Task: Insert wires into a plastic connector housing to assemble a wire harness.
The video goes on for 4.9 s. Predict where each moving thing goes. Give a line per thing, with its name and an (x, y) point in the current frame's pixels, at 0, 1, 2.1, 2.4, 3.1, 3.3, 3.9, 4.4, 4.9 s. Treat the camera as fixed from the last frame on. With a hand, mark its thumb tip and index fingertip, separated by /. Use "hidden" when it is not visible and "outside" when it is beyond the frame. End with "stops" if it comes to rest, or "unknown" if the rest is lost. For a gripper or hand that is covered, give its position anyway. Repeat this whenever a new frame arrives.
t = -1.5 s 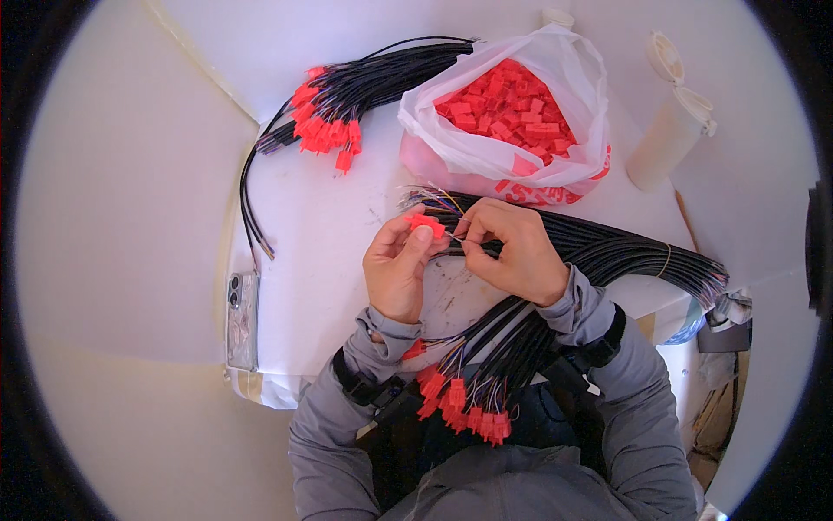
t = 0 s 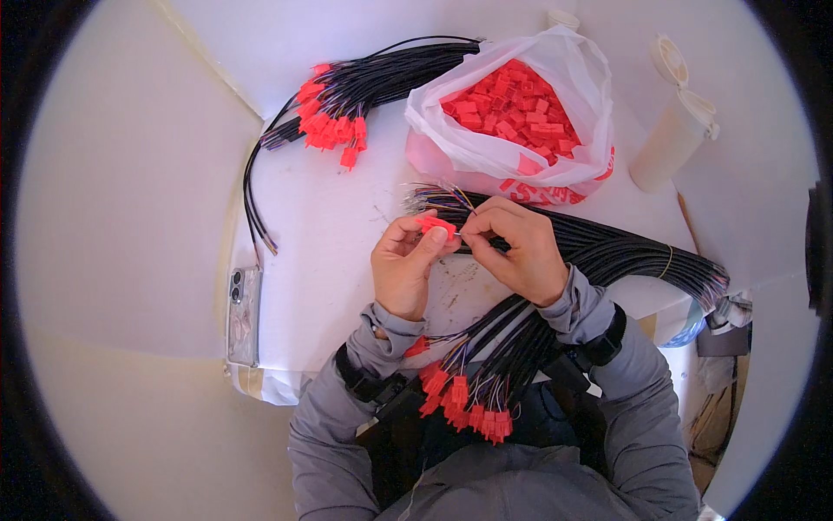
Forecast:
red plastic connector housing: (437, 227) (430, 223) (439, 226) (439, 227) (440, 228) (438, 228) (447, 232) (449, 235) (455, 239)
left hand: (436, 231)/(432, 215) (430, 227)/(422, 209) (437, 231)/(427, 205) (438, 234)/(426, 211) (444, 236)/(434, 215) (439, 229)/(432, 208) (443, 237)/(439, 209) (449, 244)/(443, 213) (459, 249)/(455, 214)
right hand: (476, 240)/(478, 231) (475, 226)/(481, 225) (472, 242)/(476, 235) (469, 243)/(477, 238) (470, 241)/(474, 236) (473, 227)/(474, 226) (472, 222)/(477, 214) stops

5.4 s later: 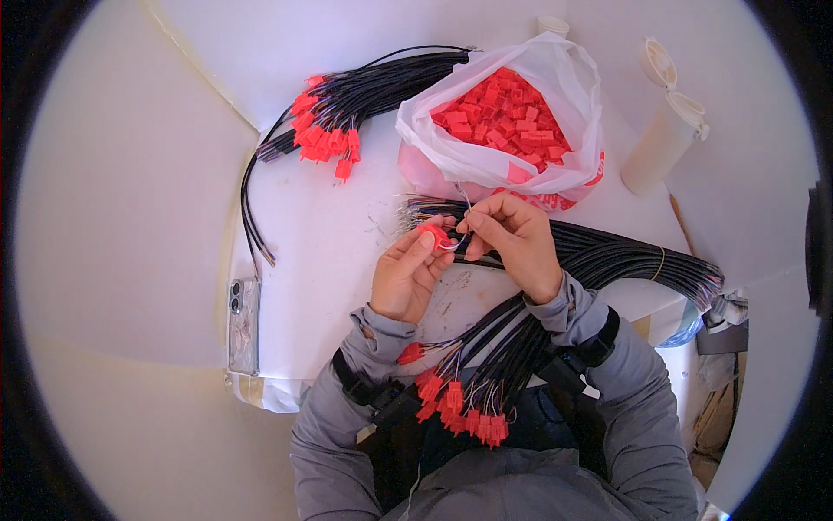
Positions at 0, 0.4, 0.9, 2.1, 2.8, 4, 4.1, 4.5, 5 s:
black cable with coloured wires: (466, 237) (466, 235) (470, 237) (471, 216) (466, 226) (468, 223) (469, 223) stops
left hand: (425, 235)/(438, 219) (423, 235)/(437, 217) (431, 240)/(439, 217) (421, 239)/(424, 214) (420, 238)/(420, 212) (430, 244)/(423, 215) (430, 244)/(423, 215) (432, 247)/(423, 216) (444, 253)/(436, 225)
right hand: (476, 215)/(470, 217) (480, 212)/(475, 215) (482, 215)/(476, 213) (481, 234)/(488, 227) (477, 243)/(482, 236) (477, 245)/(483, 236) (476, 246)/(480, 237) (473, 251)/(478, 240) (471, 254)/(478, 245)

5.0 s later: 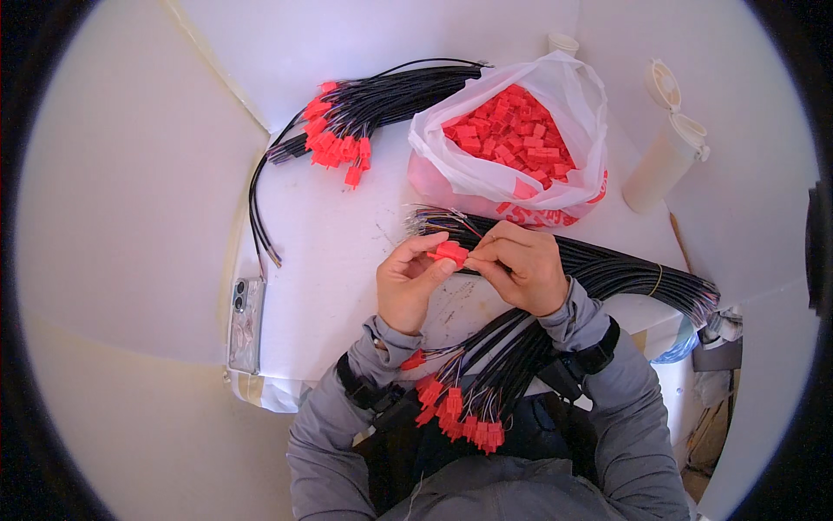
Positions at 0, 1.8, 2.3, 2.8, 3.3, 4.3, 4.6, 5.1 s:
red plastic connector housing: (450, 253) (432, 237) (431, 238) (434, 238) (437, 241) (441, 247) stops
left hand: (449, 263)/(443, 235) (427, 247)/(421, 221) (427, 247)/(420, 219) (431, 250)/(423, 222) (433, 252)/(424, 223) (441, 257)/(432, 230) (441, 255)/(431, 227) (446, 260)/(436, 230)
right hand: (476, 265)/(483, 256) (490, 229)/(499, 218) (490, 224)/(491, 213) (492, 229)/(491, 225) (490, 247)/(486, 235) (482, 254)/(480, 242) (480, 256)/(482, 249) (479, 262)/(481, 252)

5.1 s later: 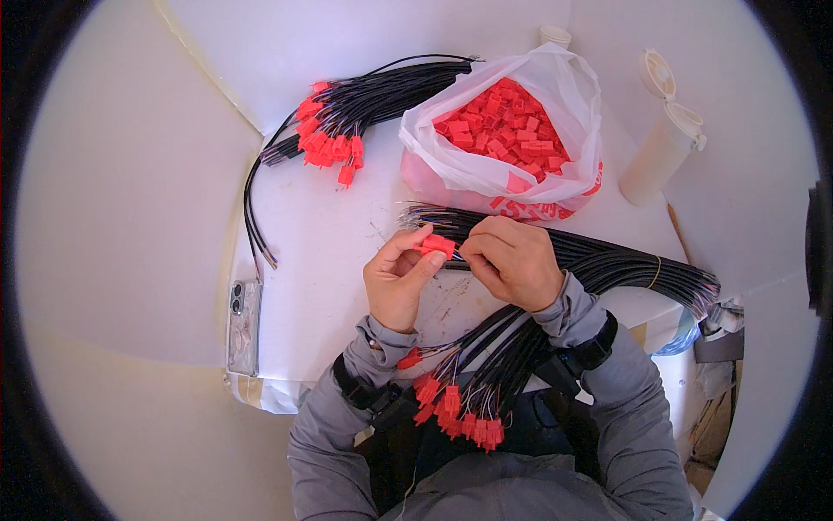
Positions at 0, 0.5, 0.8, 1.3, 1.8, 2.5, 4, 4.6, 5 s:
left hand: (440, 257)/(429, 227) (441, 262)/(434, 232) (446, 271)/(440, 243) (419, 248)/(416, 222) (422, 245)/(417, 215) (422, 248)/(419, 213) (423, 250)/(421, 219) stops
right hand: (473, 258)/(475, 248) (469, 240)/(461, 227) (462, 245)/(454, 240) (480, 217)/(471, 218) (476, 237)/(478, 238) (476, 242)/(489, 242) (471, 253)/(472, 240) (472, 258)/(475, 250) (473, 253)/(474, 244)

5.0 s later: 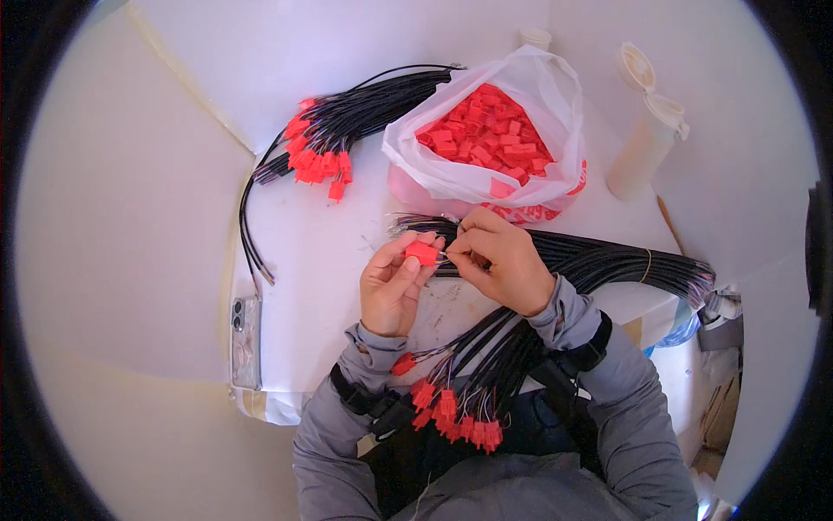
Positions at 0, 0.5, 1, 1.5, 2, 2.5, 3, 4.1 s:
red plastic connector housing: (422, 254) (426, 256) (426, 255) (426, 255) (424, 256) (423, 261) (422, 267) (422, 274)
black cable with coloured wires: (444, 257) (445, 260) (445, 260) (445, 261) (443, 262) (443, 265) (446, 267) (450, 273)
left hand: (412, 258)/(411, 230) (416, 260)/(416, 233) (415, 260)/(416, 234) (416, 261)/(417, 233) (415, 259)/(415, 238) (408, 251)/(414, 247) (404, 248)/(409, 267) (416, 257)/(406, 273)
right hand: (459, 260)/(460, 251) (458, 264)/(459, 257) (459, 263)/(461, 257) (458, 264)/(468, 262) (455, 265)/(465, 262) (453, 264)/(458, 261) (451, 277)/(456, 266) (443, 283)/(449, 277)

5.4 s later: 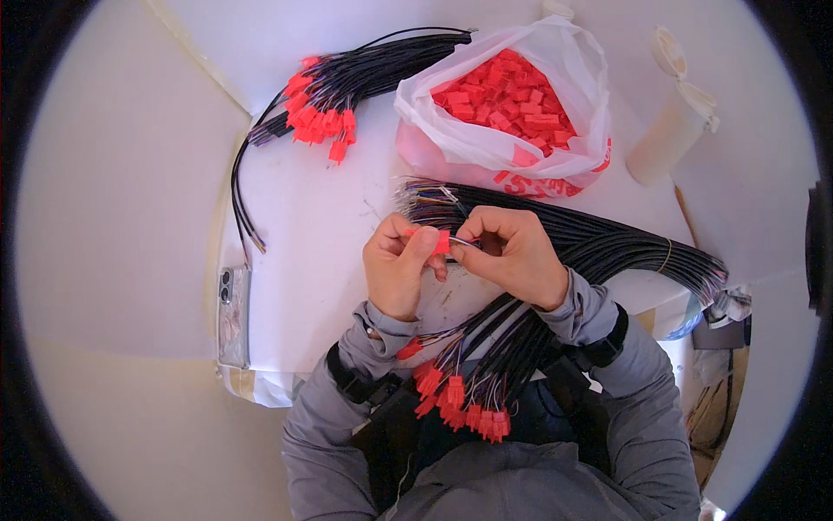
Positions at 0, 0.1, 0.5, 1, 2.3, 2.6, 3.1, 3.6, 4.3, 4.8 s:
red plastic connector housing: (436, 241) (433, 240) (432, 239) (430, 230) (421, 214) (422, 215) (428, 218) (436, 226) stops
left hand: (426, 226)/(418, 241) (421, 224)/(415, 239) (421, 223)/(414, 238) (422, 223)/(420, 214) (409, 218)/(413, 190) (411, 218)/(418, 192) (418, 222)/(421, 196) (427, 231)/(426, 201) stops
right hand: (458, 252)/(463, 245) (460, 251)/(466, 243) (462, 250)/(468, 245) (460, 245)/(466, 237) (480, 239)/(491, 232) (482, 242)/(496, 235) (480, 242)/(497, 235) (479, 242)/(496, 235) (483, 234)/(489, 226) (482, 236)/(489, 227)

